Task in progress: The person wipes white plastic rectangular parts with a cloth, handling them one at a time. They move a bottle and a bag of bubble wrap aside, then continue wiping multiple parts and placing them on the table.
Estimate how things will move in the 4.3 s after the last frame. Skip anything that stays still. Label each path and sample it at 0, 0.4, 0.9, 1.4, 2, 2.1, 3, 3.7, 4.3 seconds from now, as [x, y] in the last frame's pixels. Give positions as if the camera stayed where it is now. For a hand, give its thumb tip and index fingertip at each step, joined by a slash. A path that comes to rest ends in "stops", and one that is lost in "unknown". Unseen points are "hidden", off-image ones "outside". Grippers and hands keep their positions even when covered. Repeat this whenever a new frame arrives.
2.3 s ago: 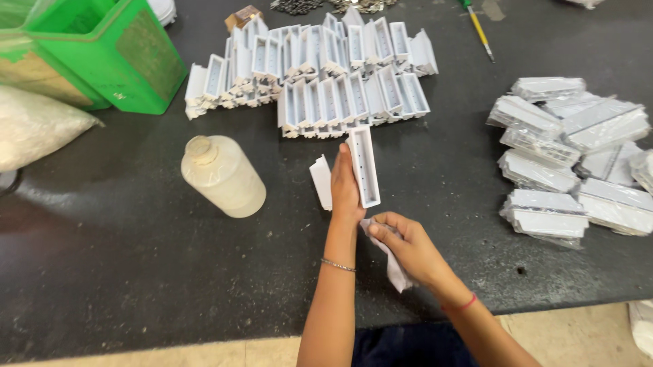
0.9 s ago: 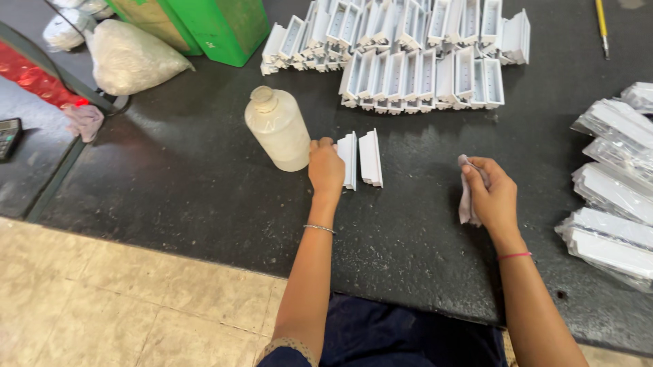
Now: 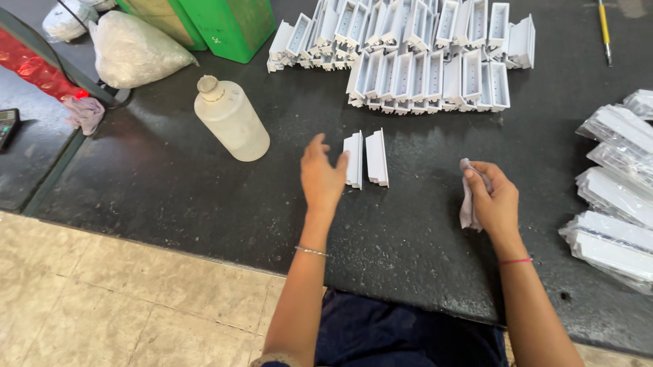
small pale wiping cloth: [468, 199] [470, 200] [468, 200] [468, 201] [467, 201] [465, 201] [477, 193] [500, 179] [466, 187]
white rectangular plastic part: [353, 160] [343, 155] [330, 151] [330, 151] [336, 141] [334, 138] [282, 124] stops
white rectangular plastic part: [377, 158] [377, 158] [377, 158] [365, 154] [353, 149] [347, 143] [296, 126] stops
white rectangular plastic part: [471, 75] [471, 75] [471, 75] [471, 75] [471, 75] [471, 75] [468, 70] [489, 161] [444, 180]
left hand: [346, 156]/[319, 137] [343, 156]/[329, 140] [385, 154]/[362, 122] [363, 169]/[355, 146] [355, 166]/[331, 133] [347, 163]/[323, 130] [472, 103]/[468, 93] [478, 195]/[485, 189] [424, 153]/[445, 154]
right hand: [469, 170]/[470, 165] [472, 172]/[472, 169] [468, 173]/[468, 168] [468, 174]/[470, 169] [466, 174]/[466, 168] [465, 174]/[467, 168] [480, 166]/[483, 158] [517, 160]/[511, 151] [460, 177]/[459, 155]

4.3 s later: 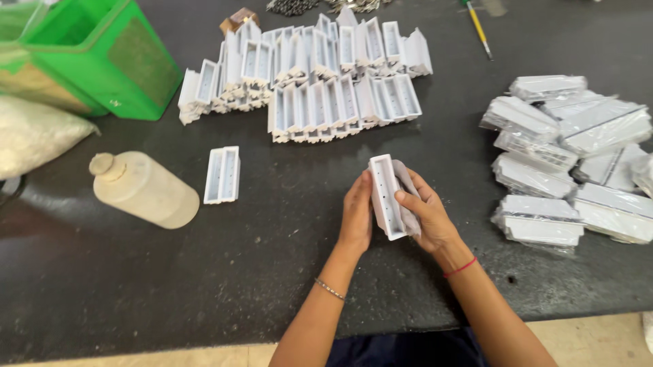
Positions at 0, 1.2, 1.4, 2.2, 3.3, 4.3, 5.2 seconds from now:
small pale wiping cloth: [407, 199] [376, 200] [384, 185] [373, 209] [379, 202] [355, 247] [401, 188]
white rectangular plastic part: [387, 197] [367, 207] [371, 207] [374, 214] [361, 211] [334, 197] [339, 201]
left hand: [361, 177]/[381, 171] [354, 176]/[371, 187] [356, 176]/[369, 187] [362, 180]/[380, 185] [350, 176]/[371, 193] [303, 181]/[333, 183] [322, 173]/[352, 180]
right hand: [399, 192]/[394, 169] [381, 198]/[378, 172] [385, 192]/[381, 166] [386, 223]/[366, 204] [385, 215]/[366, 200] [364, 255]/[348, 234] [409, 186]/[398, 163]

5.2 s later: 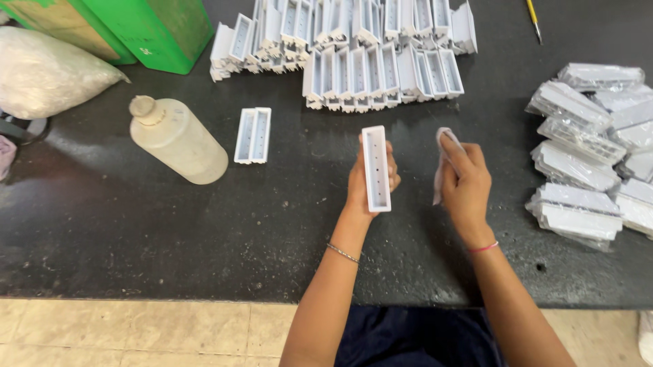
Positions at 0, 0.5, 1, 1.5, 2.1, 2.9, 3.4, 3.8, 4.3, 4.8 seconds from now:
small pale wiping cloth: [442, 163] [428, 171] [408, 152] [405, 201] [429, 204] [434, 183] [430, 183] [431, 184] [435, 184] [441, 176]
white rectangular plastic part: [377, 169] [392, 175] [392, 178] [393, 175] [376, 167] [371, 174] [369, 166] [335, 146] [284, 120] [277, 135]
left hand: [359, 140]/[389, 150] [373, 136]/[396, 155] [376, 142]/[396, 151] [374, 144]/[393, 154] [353, 136]/[385, 145] [358, 140]/[375, 149] [379, 154]/[356, 142] [340, 164]/[319, 144] [286, 134]/[283, 122] [322, 78]/[309, 78]
right hand: [450, 162]/[443, 136] [437, 165]/[437, 136] [409, 170]/[403, 139] [403, 200]/[392, 171] [432, 210]/[417, 186] [440, 174]/[431, 152] [431, 172]/[424, 154] [433, 173]/[423, 155] [438, 174]/[429, 155] [445, 168]/[438, 149]

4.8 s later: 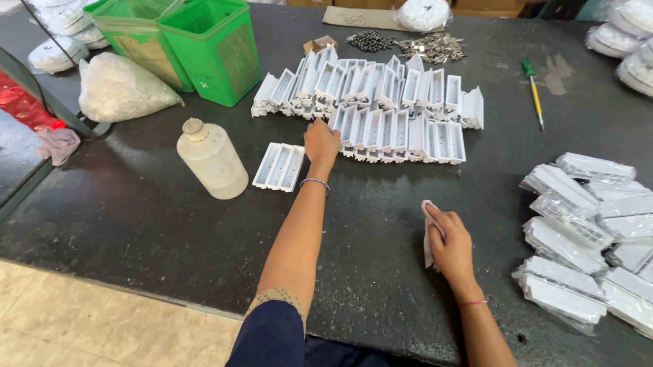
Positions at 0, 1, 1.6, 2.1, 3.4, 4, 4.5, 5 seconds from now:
small pale wiping cloth: [428, 232] [427, 234] [425, 224] [405, 214] [387, 218] [382, 223] [392, 203] [370, 232]
white rectangular plastic part: [335, 122] [372, 178] [391, 204] [392, 210] [394, 211] [375, 201] [377, 201] [373, 194]
left hand: [338, 129]/[327, 127] [373, 180]/[379, 174] [385, 188]/[395, 182] [391, 192]/[403, 185] [391, 195]/[403, 187] [371, 182]/[384, 177] [373, 187]/[387, 183] [364, 180]/[378, 174]
right hand: [433, 225]/[428, 206] [430, 223]/[429, 206] [429, 221]/[431, 200] [405, 227]/[393, 203] [397, 238]/[378, 215] [390, 239]/[370, 220] [393, 221]/[380, 200] [373, 248]/[359, 227]

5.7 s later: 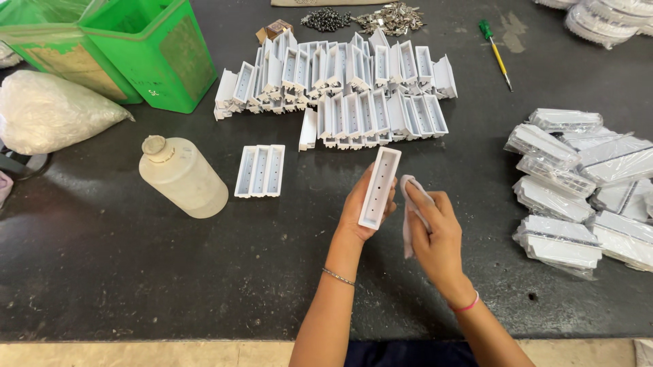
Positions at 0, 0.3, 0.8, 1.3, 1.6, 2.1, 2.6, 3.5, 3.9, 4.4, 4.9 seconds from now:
small pale wiping cloth: [409, 214] [393, 189] [414, 162] [415, 179] [417, 182] [411, 180] [414, 171] [424, 183] [434, 190] [418, 204] [408, 194]
white rectangular plastic part: [380, 189] [384, 189] [386, 191] [392, 192] [387, 189] [391, 193] [390, 193] [387, 194] [386, 196] [387, 196] [384, 207]
left hand: [371, 165]/[388, 170] [370, 168]/[386, 158] [377, 168]/[389, 157] [378, 167]/[388, 156] [375, 167]/[386, 157] [382, 171]/[392, 160] [381, 170]/[389, 160] [376, 170]/[388, 161] [379, 173]/[394, 167] [378, 177]/[389, 172] [384, 183]/[391, 177]
right hand: [413, 211]/[408, 182] [401, 210]/[378, 185] [416, 186]/[403, 157] [410, 190]/[403, 172] [419, 187]/[414, 160] [415, 185]/[411, 158] [414, 184]/[409, 156] [428, 187]/[422, 162] [439, 183]/[438, 161] [418, 191]/[413, 176] [409, 195]/[400, 177]

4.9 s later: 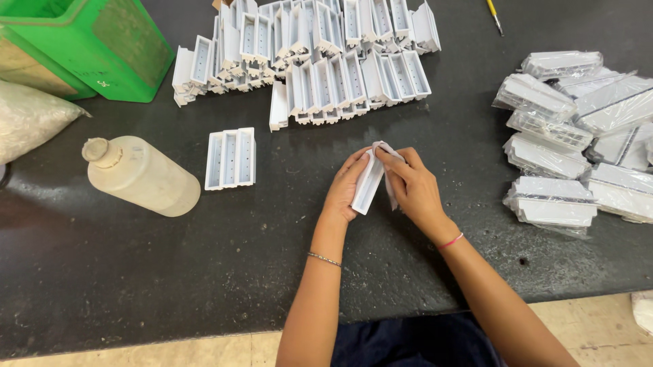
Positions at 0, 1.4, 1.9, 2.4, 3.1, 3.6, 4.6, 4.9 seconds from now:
small pale wiping cloth: [389, 168] [369, 190] [385, 157] [379, 165] [358, 215] [398, 197] [395, 176] [373, 216]
white rectangular plastic part: [368, 181] [370, 177] [364, 181] [366, 178] [361, 176] [355, 176] [361, 179] [360, 172]
left hand: [366, 156]/[373, 149] [364, 157]/[372, 150] [361, 157]/[368, 149] [361, 157]/[369, 149] [355, 155]/[365, 149] [349, 153]/[362, 154] [358, 154]/[371, 154] [350, 155]/[362, 150]
right hand: [390, 169]/[379, 150] [381, 208]/[361, 188] [390, 176]/[376, 155] [386, 186]/[370, 162] [369, 231]/[347, 216] [400, 192]/[388, 178] [399, 179]/[384, 159] [376, 218]/[358, 199]

